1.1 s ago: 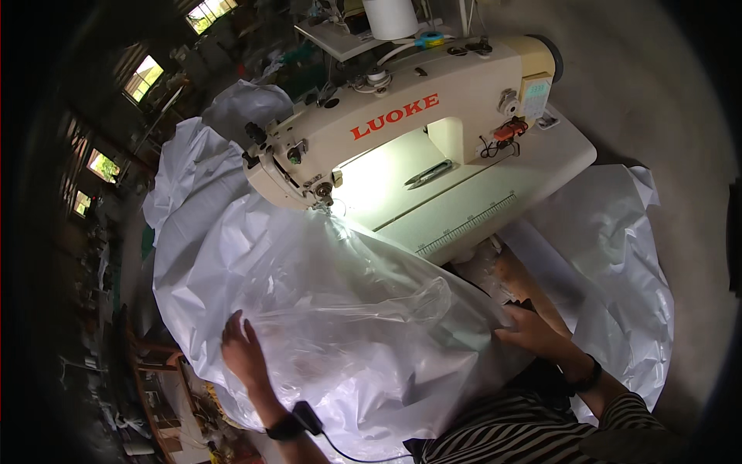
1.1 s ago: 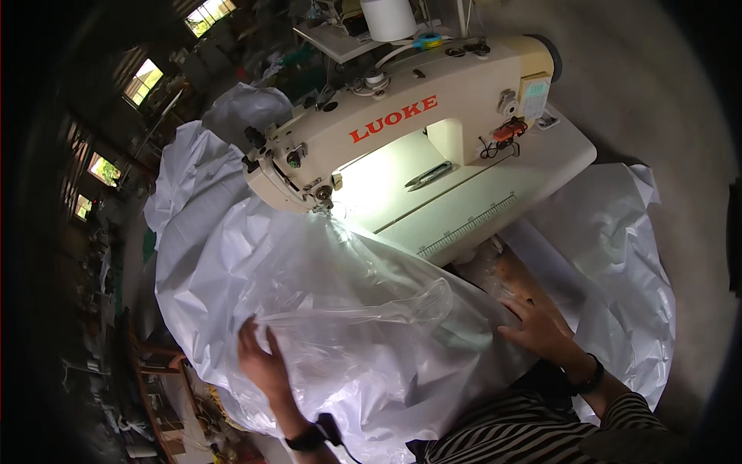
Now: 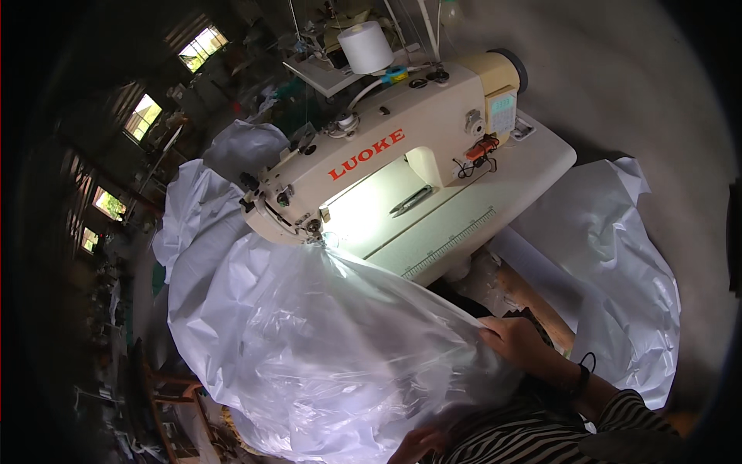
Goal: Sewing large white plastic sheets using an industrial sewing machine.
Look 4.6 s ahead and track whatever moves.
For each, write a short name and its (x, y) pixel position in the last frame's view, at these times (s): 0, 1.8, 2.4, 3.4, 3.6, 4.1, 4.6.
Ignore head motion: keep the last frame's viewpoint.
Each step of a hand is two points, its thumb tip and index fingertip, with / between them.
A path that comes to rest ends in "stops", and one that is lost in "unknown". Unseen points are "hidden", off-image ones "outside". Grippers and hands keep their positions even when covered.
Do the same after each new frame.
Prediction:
large white plastic sheet with clear film layer: (313, 336) (243, 303) (237, 301) (234, 304) (232, 300) (223, 313) (223, 320)
left hand: (444, 439)/(449, 436) (198, 379)/(199, 375) (350, 330)/(335, 301) (326, 321)/(331, 300) (310, 302)/(318, 280) (315, 296)/(320, 274) (316, 294)/(318, 272)
right hand: (481, 340)/(479, 312) (367, 292)/(351, 275) (360, 303)/(353, 292) (365, 297)/(363, 294) (355, 283)/(355, 279) (356, 280)/(355, 271) (353, 272)/(351, 268)

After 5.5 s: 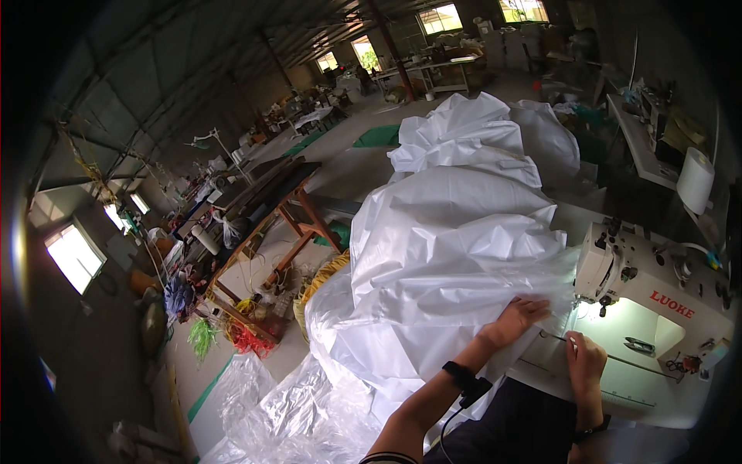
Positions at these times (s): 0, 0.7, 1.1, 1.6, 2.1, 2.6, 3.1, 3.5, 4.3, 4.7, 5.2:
large white plastic sheet with clear film layer: (441, 258) (486, 252) (482, 250) (480, 249) (477, 247) (478, 247) (479, 246) (479, 240) (484, 248) (471, 260) (473, 308)
left hand: (530, 322)/(546, 311) (546, 333)/(553, 328) (553, 335)/(558, 330) (557, 326)/(553, 321) (557, 320)/(553, 318) (557, 313)/(556, 310) (549, 323)/(558, 318) (547, 312)/(559, 308) (540, 324)/(556, 315) (394, 344)/(407, 329) outside/(499, 448)
right hand: (571, 341)/(572, 338) (567, 344)/(566, 334) (567, 341)/(567, 332) (563, 338)/(567, 336) (566, 324)/(570, 327) (571, 332)/(572, 333) (570, 333)/(571, 327) (572, 325)/(572, 326) (579, 324)/(580, 316) (463, 399)/(465, 380) (520, 395)/(504, 388)

